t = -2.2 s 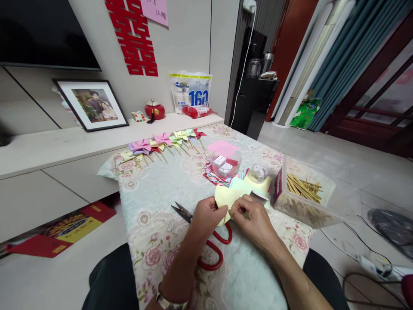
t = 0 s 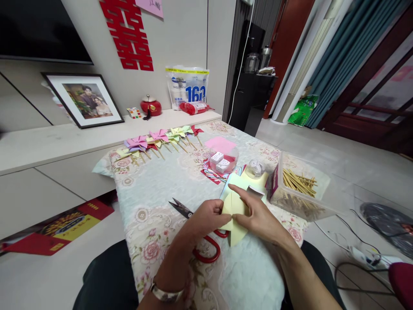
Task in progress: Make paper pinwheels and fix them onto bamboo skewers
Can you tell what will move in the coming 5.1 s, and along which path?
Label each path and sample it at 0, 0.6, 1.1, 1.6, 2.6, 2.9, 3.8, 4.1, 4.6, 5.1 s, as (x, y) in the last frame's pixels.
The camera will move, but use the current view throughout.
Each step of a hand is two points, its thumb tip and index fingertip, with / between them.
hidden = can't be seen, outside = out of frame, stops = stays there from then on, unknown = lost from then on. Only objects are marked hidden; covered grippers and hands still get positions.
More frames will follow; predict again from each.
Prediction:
yellow paper pinwheel: (234, 215) (232, 202) (229, 202) (224, 200) (221, 202) (221, 203) (221, 203) (221, 203) (226, 207) (230, 219)
left hand: (235, 218)/(233, 217) (234, 204)/(234, 195) (230, 202)/(231, 197) (223, 198)/(222, 193) (224, 203)/(223, 199) (224, 204)/(224, 200) (225, 205)/(224, 202) (226, 206)/(224, 204) (228, 210)/(228, 206) (232, 223)/(235, 219)
right hand: (239, 216)/(228, 184) (234, 199)/(241, 174) (230, 200)/(235, 177) (238, 201)/(232, 197) (229, 209)/(231, 216) (230, 206)/(232, 213) (232, 207)/(232, 213) (232, 206)/(232, 213) (244, 194)/(246, 175) (238, 219)/(226, 188)

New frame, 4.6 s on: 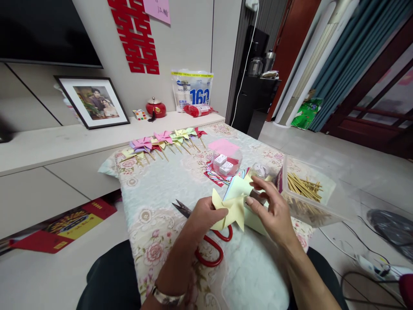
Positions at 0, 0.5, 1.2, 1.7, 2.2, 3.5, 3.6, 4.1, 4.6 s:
yellow paper pinwheel: (230, 210) (234, 222) (235, 225) (235, 209) (233, 202) (231, 205) (229, 205) (225, 205) (226, 206)
left hand: (232, 213)/(232, 209) (235, 227)/(239, 222) (230, 229)/(236, 223) (226, 198)/(232, 208) (237, 205)/(236, 200) (233, 208)/(234, 205) (231, 207)/(232, 204) (227, 204)/(227, 200) unknown
right hand: (248, 197)/(251, 178) (242, 223)/(230, 190) (244, 227)/(228, 193) (239, 215)/(235, 184) (235, 204)/(241, 180) (233, 204)/(234, 186) (235, 203)/(234, 188) (240, 205)/(234, 194) (237, 211)/(229, 200)

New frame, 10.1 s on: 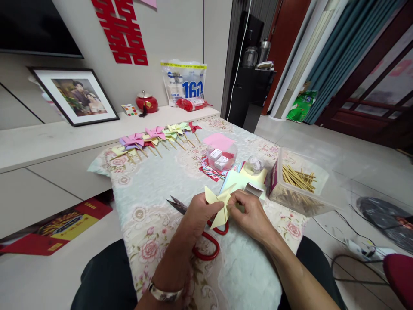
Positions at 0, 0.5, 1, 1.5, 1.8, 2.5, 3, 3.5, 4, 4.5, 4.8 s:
yellow paper pinwheel: (219, 203) (219, 203) (221, 204) (221, 204) (220, 204) (223, 205) (221, 204) (222, 202) (220, 195) stops
left hand: (224, 205)/(223, 205) (224, 204)/(223, 205) (225, 205)/(225, 205) (225, 206)/(224, 206) (225, 207)/(223, 207) (227, 208)/(227, 206) (228, 206)/(226, 206) (227, 204)/(225, 202) (223, 198)/(220, 193) (220, 195)/(220, 189) (221, 194)/(221, 189)
right hand: (232, 205)/(232, 211) (232, 205)/(231, 210) (232, 205)/(231, 210) (232, 205)/(231, 210) (231, 204)/(230, 210) (233, 205)/(232, 210) (231, 204)/(231, 210) (232, 199)/(234, 200) (260, 190)/(258, 194) (256, 197)/(252, 201) (256, 196)/(251, 199)

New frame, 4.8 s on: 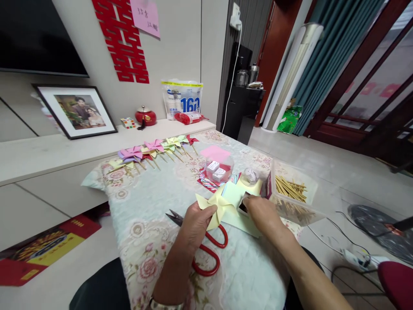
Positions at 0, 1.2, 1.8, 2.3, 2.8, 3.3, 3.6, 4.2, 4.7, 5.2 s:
small metal pin: hidden hidden hidden hidden hidden hidden hidden hidden (233, 202) (225, 206)
right hand: (253, 206)/(248, 210) (253, 203)/(251, 209) (248, 206)/(245, 208) (248, 204)/(247, 207) (250, 201)/(250, 209) (248, 205)/(246, 210) (250, 206)/(245, 208) (254, 202)/(250, 208) (238, 204)/(238, 210) (229, 204)/(228, 212)

